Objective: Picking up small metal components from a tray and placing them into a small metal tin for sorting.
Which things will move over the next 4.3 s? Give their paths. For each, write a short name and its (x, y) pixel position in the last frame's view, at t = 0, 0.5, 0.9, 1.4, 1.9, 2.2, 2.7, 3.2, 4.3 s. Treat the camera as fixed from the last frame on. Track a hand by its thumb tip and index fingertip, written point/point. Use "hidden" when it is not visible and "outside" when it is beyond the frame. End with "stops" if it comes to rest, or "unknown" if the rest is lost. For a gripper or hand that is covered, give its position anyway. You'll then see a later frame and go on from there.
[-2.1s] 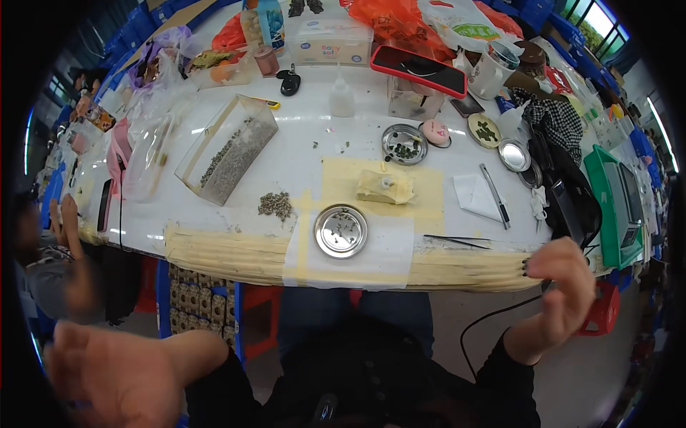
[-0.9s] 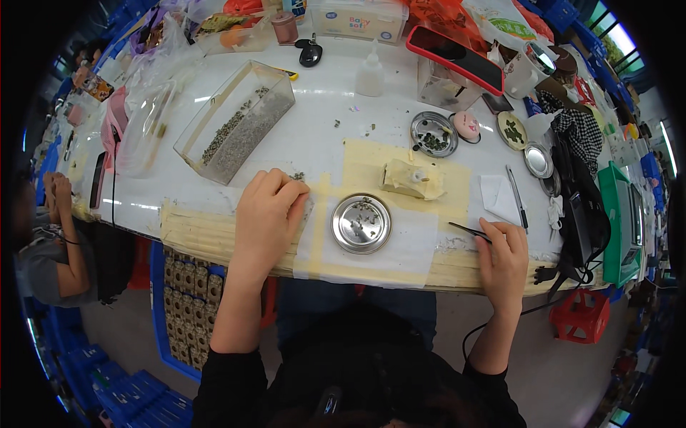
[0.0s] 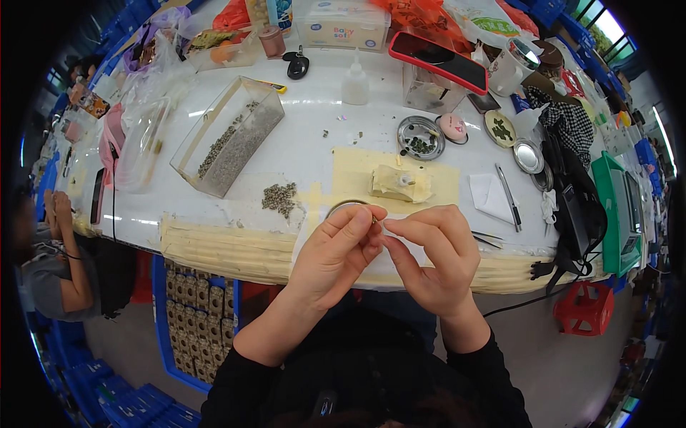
small metal component: (379, 223) (387, 228) (390, 232) (395, 236) (394, 245) (393, 243) (394, 240) (396, 234) (382, 237)
left hand: (358, 211)/(378, 213) (370, 223)/(389, 221) (375, 236)/(385, 231) (386, 249)/(386, 227) (385, 250)/(391, 232) (383, 252)/(390, 232) (381, 248)/(392, 228) (381, 247)/(393, 227) (372, 245)/(380, 225)
right hand: (386, 236)/(394, 224) (395, 232)/(401, 223) (393, 234)/(400, 226) (396, 236)/(401, 230) (395, 243)/(391, 242) (398, 239)/(387, 244) (400, 233)/(384, 243) (402, 228)/(385, 242) (388, 239)/(395, 232)

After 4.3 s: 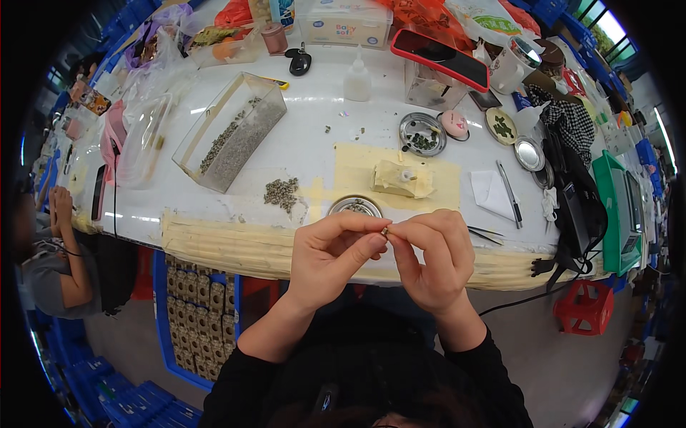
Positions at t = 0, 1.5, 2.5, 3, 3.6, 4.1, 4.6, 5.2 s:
left hand: (375, 239)/(383, 219) (371, 227)/(381, 231) (378, 241)/(381, 226) (378, 248)/(377, 236) (377, 248)/(381, 234) (377, 239)/(383, 227) (376, 242)/(379, 233) (372, 240)/(378, 229)
right hand: (391, 233)/(397, 226) (393, 246)/(393, 230) (390, 235)/(396, 226) (390, 242)/(393, 235) (406, 243)/(401, 232) (394, 237)/(389, 234) (392, 240)/(387, 239) (388, 240)/(392, 235)

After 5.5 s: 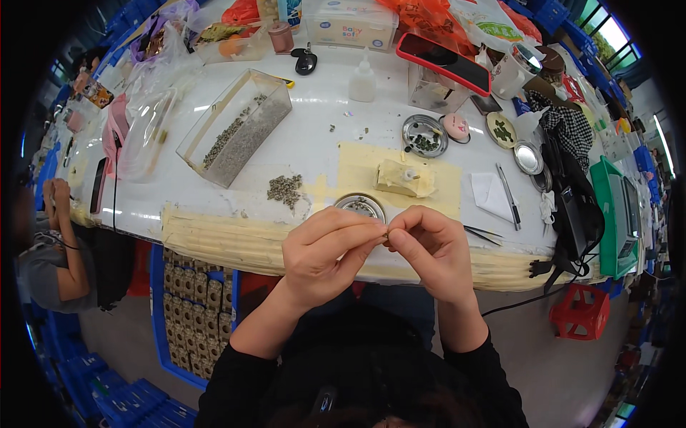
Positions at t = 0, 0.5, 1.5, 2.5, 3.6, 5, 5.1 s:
small metal component: (386, 235) (386, 235) (386, 236) (379, 244) (377, 258) (367, 239) (364, 239)
left hand: (374, 236)/(380, 227) (376, 239)/(381, 227) (376, 241)/(383, 227) (367, 247)/(373, 233) (367, 261)/(371, 251) (352, 246)/(356, 234) (352, 246)/(355, 235)

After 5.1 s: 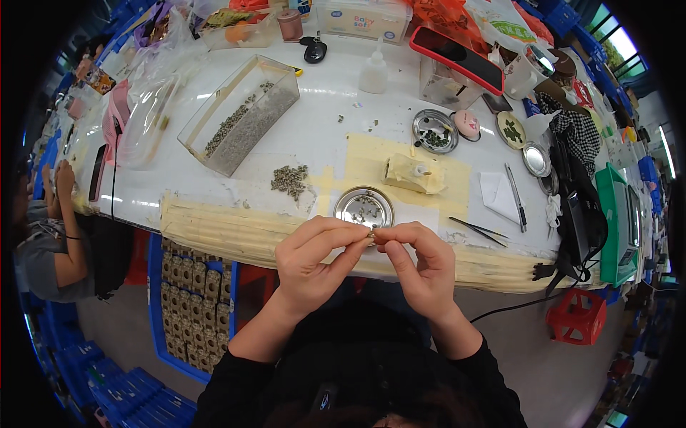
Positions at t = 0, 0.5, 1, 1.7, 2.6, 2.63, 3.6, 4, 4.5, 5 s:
small metal component: hidden hidden hidden hidden hidden hidden (298, 184) (339, 202) (354, 214) (329, 206)
left hand: (360, 241)/(363, 230) (365, 239)/(369, 227) (367, 245)/(373, 234) (331, 205)/(329, 196) (302, 166)/(296, 165) (301, 165)/(296, 165) (293, 192)/(289, 181) (321, 206)/(329, 191) (343, 220)/(344, 193) (262, 193)/(263, 174)
right hand: (387, 245)/(379, 233) (385, 246)/(379, 232) (383, 249)/(378, 237) (415, 229)/(412, 219) (414, 226)/(414, 221) (414, 227)/(414, 221) (408, 229)/(408, 222) (356, 224)/(353, 211) (361, 217)/(362, 208) (342, 212)/(343, 206)

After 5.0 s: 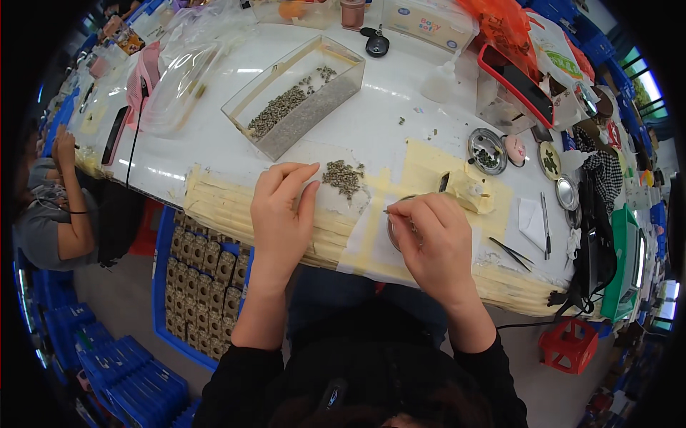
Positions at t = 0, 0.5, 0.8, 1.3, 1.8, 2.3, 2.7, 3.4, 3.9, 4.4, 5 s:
small metal component: (386, 211) (368, 187) (371, 180) (371, 180) (371, 180) (371, 180) hidden hidden hidden hidden hidden
small metal component: hidden hidden hidden hidden (347, 187) (358, 191) (387, 203) (396, 213) (403, 218) (407, 216) (408, 224)
left hand: (310, 184)/(315, 165) (325, 190)/(326, 181) (334, 186)/(334, 179) (335, 191)/(336, 183) (339, 190)/(339, 184) (351, 193)/(349, 192) (374, 198)/(384, 200) (391, 221)/(389, 206) (395, 222)/(396, 209) (394, 228)/(397, 213) (397, 234)/(401, 218)
right hand: (397, 218)/(400, 214) (377, 198)/(378, 192) (376, 201)/(379, 194) (381, 207)/(386, 200) (386, 211)/(391, 206) (387, 215)/(391, 206) (394, 210)/(399, 196) (401, 220)/(404, 211) (408, 221)/(407, 217) (413, 219)/(420, 214) (412, 227)/(420, 217)

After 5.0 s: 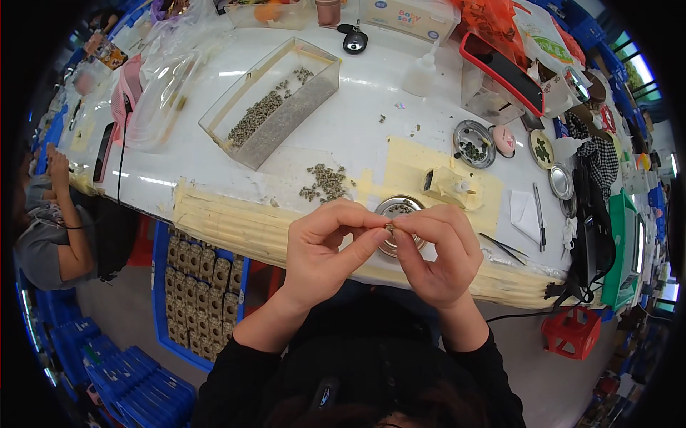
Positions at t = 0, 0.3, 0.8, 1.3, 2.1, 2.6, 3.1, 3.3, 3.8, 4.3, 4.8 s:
small metal component: (390, 227) (390, 225) (399, 237) (436, 246) (446, 239) (436, 214) (440, 210) (441, 214) (449, 227) stops
thin needle applicator with yellow grip: (467, 192) (467, 192) (467, 192) (467, 192) (467, 192) (467, 192) (470, 189) (487, 196) (485, 230) (480, 231) (479, 229)
left hand: (379, 238)/(382, 221) (377, 228)/(383, 219) (387, 238)/(390, 230) (421, 246)/(432, 236) (434, 242)/(444, 230) (421, 217)/(429, 209) (427, 217)/(434, 205) (428, 222)/(436, 210) (436, 232)/(443, 223) stops
right hand: (394, 229)/(401, 220) (396, 225)/(400, 220) (403, 236)/(401, 231) (439, 244)/(437, 242) (447, 238)/(448, 238) (474, 204)/(482, 195) (470, 197)/(478, 192) (486, 205)/(497, 202) (504, 232)/(498, 220) stops

